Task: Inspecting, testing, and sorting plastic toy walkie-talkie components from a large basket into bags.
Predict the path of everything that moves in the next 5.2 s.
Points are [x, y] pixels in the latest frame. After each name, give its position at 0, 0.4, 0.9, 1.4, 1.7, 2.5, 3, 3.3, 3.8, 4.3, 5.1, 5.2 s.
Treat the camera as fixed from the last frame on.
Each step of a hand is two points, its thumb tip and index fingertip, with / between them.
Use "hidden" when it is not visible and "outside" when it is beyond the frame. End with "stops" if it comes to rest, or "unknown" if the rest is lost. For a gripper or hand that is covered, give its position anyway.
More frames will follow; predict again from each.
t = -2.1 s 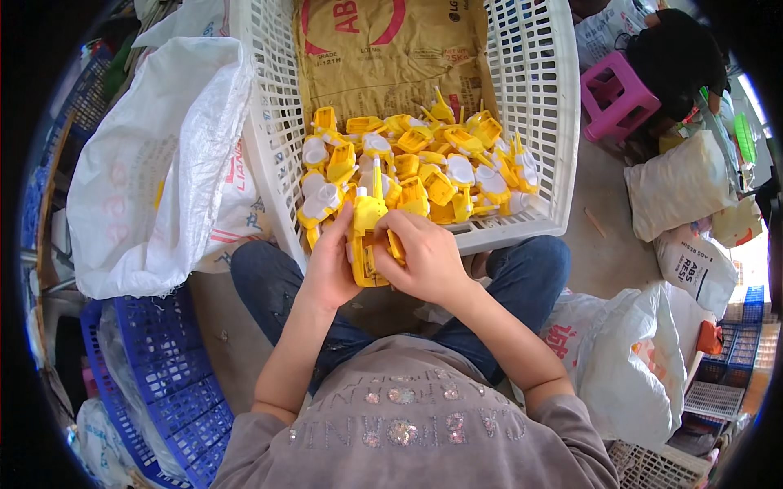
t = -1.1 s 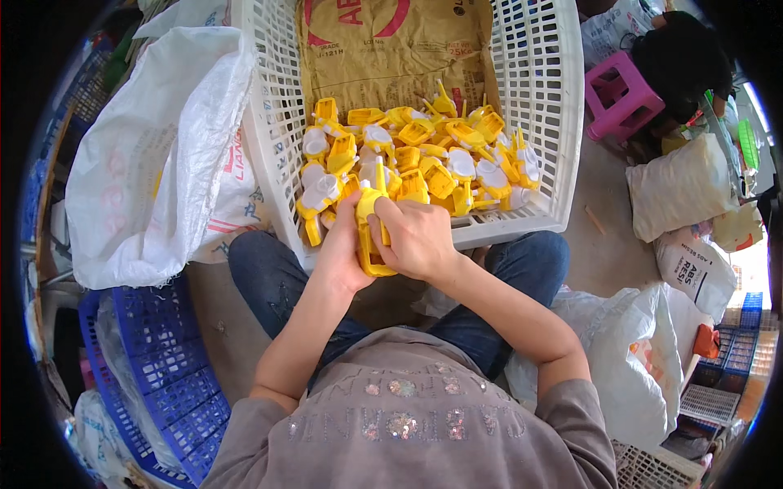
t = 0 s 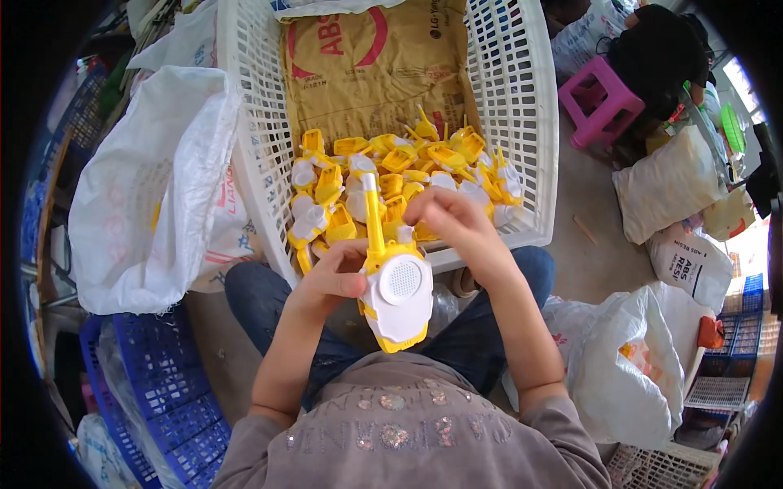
yellow and white toy walkie-talkie: [396, 293] [385, 295] [376, 269] [320, 267] [314, 277] [106, 205] hidden hidden hidden hidden hidden hidden
yellow and white toy walkie-talkie: hidden hidden hidden hidden hidden hidden [392, 219] [395, 227] [388, 205] [341, 223] [358, 244] [357, 242]
yellow wired battery test block: hidden hidden hidden hidden [364, 272] [360, 219] [395, 228] [420, 215] [432, 206] [431, 232] [371, 238] [368, 234]
left hand: [354, 286]/[389, 245] [340, 273]/[382, 252] [330, 248]/[365, 223] [232, 263]/[330, 205] [239, 254]/[318, 206] [96, 237]/[70, 222] [344, 258]/[341, 225] [350, 271]/[339, 234] [376, 224]/[362, 184] [312, 191]/[363, 186] [343, 205]/[367, 206] [333, 209]/[356, 204]
right hand: [416, 216]/[410, 213] [400, 231]/[394, 222] [392, 325]/[414, 281] [439, 254]/[439, 238] [357, 317]/[338, 259] [371, 225]/[385, 205] [389, 236]/[400, 224] [410, 209]/[413, 214] [452, 195]/[418, 200] [445, 207]/[418, 212] [361, 234]/[373, 235] [360, 229]/[370, 228]

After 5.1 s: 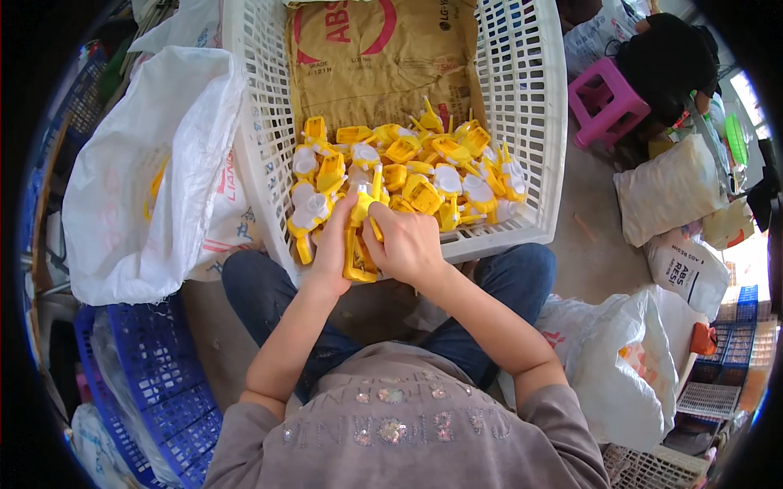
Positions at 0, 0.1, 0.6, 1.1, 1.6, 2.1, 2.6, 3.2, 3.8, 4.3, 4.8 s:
yellow and white toy walkie-talkie: [362, 235] [361, 233] [352, 224] [416, 211] [382, 228] [372, 228] [334, 230] [316, 221] [113, 185] hidden hidden
yellow and white toy walkie-talkie: [391, 245] [391, 245] [391, 245] [391, 245] [391, 245] [391, 245] [391, 245] [391, 245] [391, 245] [379, 222] [356, 241]
yellow wired battery test block: [376, 230] [373, 225] [365, 222] [398, 242] hidden hidden hidden hidden [377, 248] [414, 240] [384, 245]
left hand: [348, 195]/[372, 196] [338, 199]/[360, 194] [333, 186]/[355, 185] [333, 211]/[374, 185] [328, 212]/[353, 189] [321, 210]/[353, 186] [262, 238]/[320, 177] [225, 249]/[259, 179] [104, 192]/[65, 190] [325, 231]/[359, 235] [334, 203]/[368, 204]
right hand: [366, 225]/[378, 226] [365, 220]/[375, 219] [357, 216]/[370, 212] [423, 216]/[393, 200] [456, 224]/[467, 192] [413, 251]/[417, 222] [375, 265]/[350, 222] [366, 237]/[332, 214] [361, 255]/[374, 246] [404, 239]/[406, 230] [383, 247]/[386, 236]

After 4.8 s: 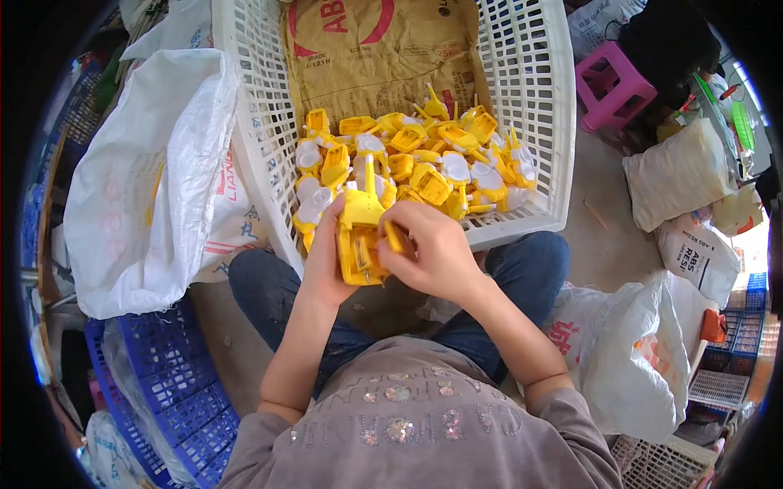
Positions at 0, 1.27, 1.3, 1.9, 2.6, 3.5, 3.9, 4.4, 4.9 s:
yellow and white toy walkie-talkie: [362, 238] [356, 238] [356, 238] [405, 241] [398, 248] [319, 267] [110, 184] hidden hidden
yellow and white toy walkie-talkie: [410, 205] [410, 205] [410, 205] [410, 205] [410, 205] [410, 205] [410, 205] [416, 201] [381, 233]
yellow wired battery test block: [391, 240] [367, 236] [366, 236] hidden hidden [376, 253] [394, 217] [453, 198] [426, 230]
left hand: [339, 197]/[374, 197] [330, 199]/[360, 195] [330, 199]/[359, 195] [345, 256]/[380, 189] [366, 258]/[376, 208] [224, 302]/[296, 194] [132, 189]/[76, 181] [347, 205]/[370, 204] [370, 198]/[394, 199]
right hand: [391, 243]/[393, 231] [352, 221]/[368, 223] [352, 223]/[369, 224] [393, 247]/[390, 211] [418, 269]/[427, 249] [368, 279]/[330, 240] [395, 220]/[410, 205] [442, 197]/[443, 206] [420, 215]/[418, 220]

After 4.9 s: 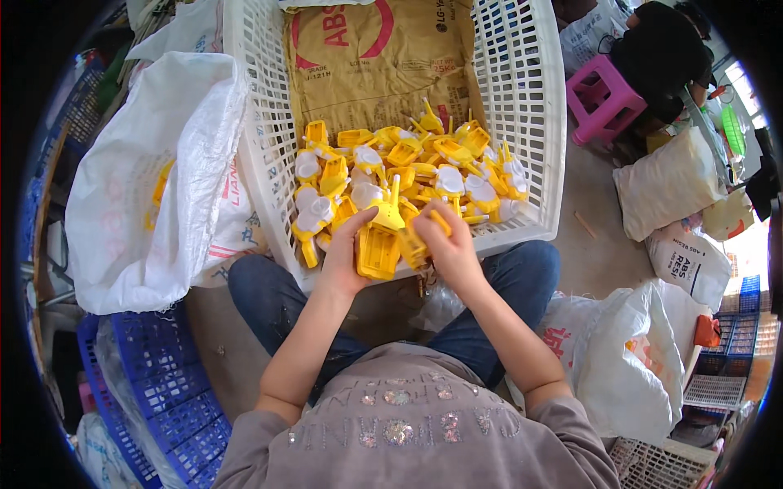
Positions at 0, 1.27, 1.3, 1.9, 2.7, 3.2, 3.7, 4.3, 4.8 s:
yellow and white toy walkie-talkie: [380, 240] [364, 234] [363, 233] [398, 260] [391, 284] [376, 265] [325, 253] [110, 186] hidden
yellow wired battery test block: [422, 237] [379, 233] [377, 232] hidden hidden hidden hidden [381, 238] [416, 224]
left hand: [368, 207]/[391, 209] [331, 197]/[348, 189] [331, 197]/[347, 189] [341, 271]/[378, 210] [347, 256]/[391, 241] [334, 239]/[367, 223] [249, 228]/[327, 184] [106, 200]/[75, 182] [337, 229]/[359, 235]
right hand: [416, 223]/[415, 228] [366, 225]/[379, 218] [366, 225]/[379, 218] [392, 252]/[382, 238] [423, 228]/[430, 199] [387, 306]/[394, 259] [373, 292]/[354, 250] [377, 253]/[387, 234] [407, 230]/[419, 218]

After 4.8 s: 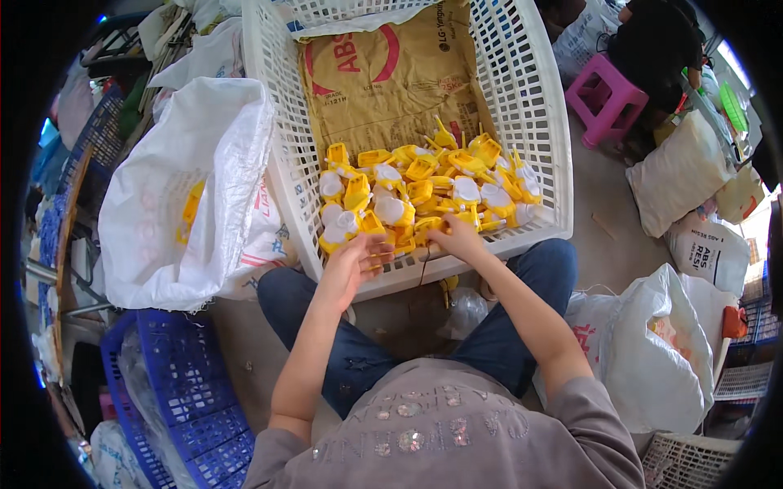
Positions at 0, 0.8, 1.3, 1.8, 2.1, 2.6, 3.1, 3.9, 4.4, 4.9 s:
yellow and white toy walkie-talkie: [427, 229] [382, 256] [378, 261] [366, 255] [366, 259] [401, 238] [395, 252] [394, 247] [322, 263] [182, 251]
yellow wired battery test block: [438, 232] [404, 256] [387, 258] [364, 243] [364, 255] [430, 234] hidden hidden [362, 249] [328, 234]
left hand: [362, 234]/[383, 240] [352, 216]/[393, 217] [366, 221]/[387, 220] [345, 235]/[369, 232] [356, 224]/[372, 222] [371, 229]/[374, 210] [365, 257]/[383, 228] [371, 248]/[382, 225] [270, 294]/[319, 216] [195, 292]/[151, 240]
right hand: [429, 238]/[441, 228] [399, 241]/[405, 246] [377, 253]/[386, 252] [360, 238]/[371, 238] [360, 249]/[372, 248] [416, 225]/[406, 227] [424, 235]/[425, 219] [408, 250]/[416, 229] [353, 276]/[339, 249] [336, 242]/[338, 241]

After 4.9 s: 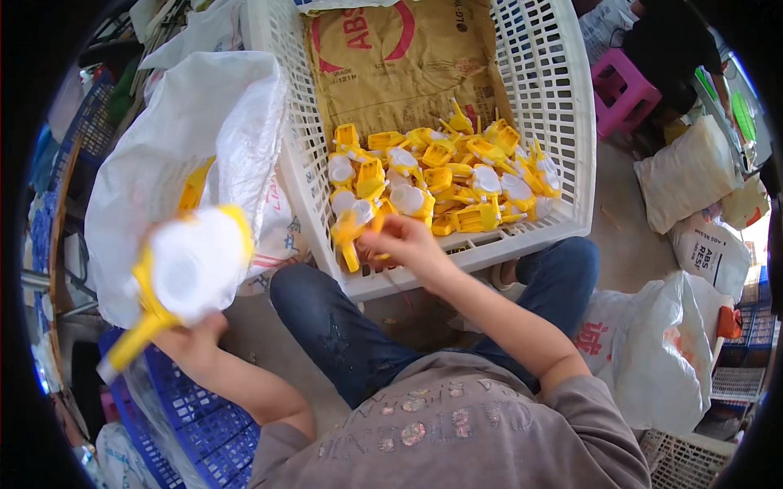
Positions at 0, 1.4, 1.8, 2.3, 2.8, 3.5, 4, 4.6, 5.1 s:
yellow and white toy walkie-talkie: [356, 215] [356, 215] [356, 215] [365, 183] [447, 243] [439, 238] [425, 240] stops
yellow wired battery test block: [355, 229] [528, 209] [505, 212] [470, 214] [469, 244] [473, 241] [450, 247] [447, 242] [440, 243]
left hand: [213, 313]/[151, 247] [404, 255]/[407, 253] [405, 297]/[404, 284] [368, 210]/[352, 190] [442, 216]/[459, 224] [424, 208]/[444, 209] [416, 206]/[432, 210] [419, 211]/[428, 216] [414, 215]/[426, 219]
right hand: [366, 239]/[365, 235] [538, 191]/[527, 190] [504, 212]/[500, 205] [478, 216]/[474, 210] [458, 239]/[465, 239] [467, 232]/[469, 233] [452, 262]/[447, 231] [442, 255]/[445, 222] [434, 260]/[441, 226]

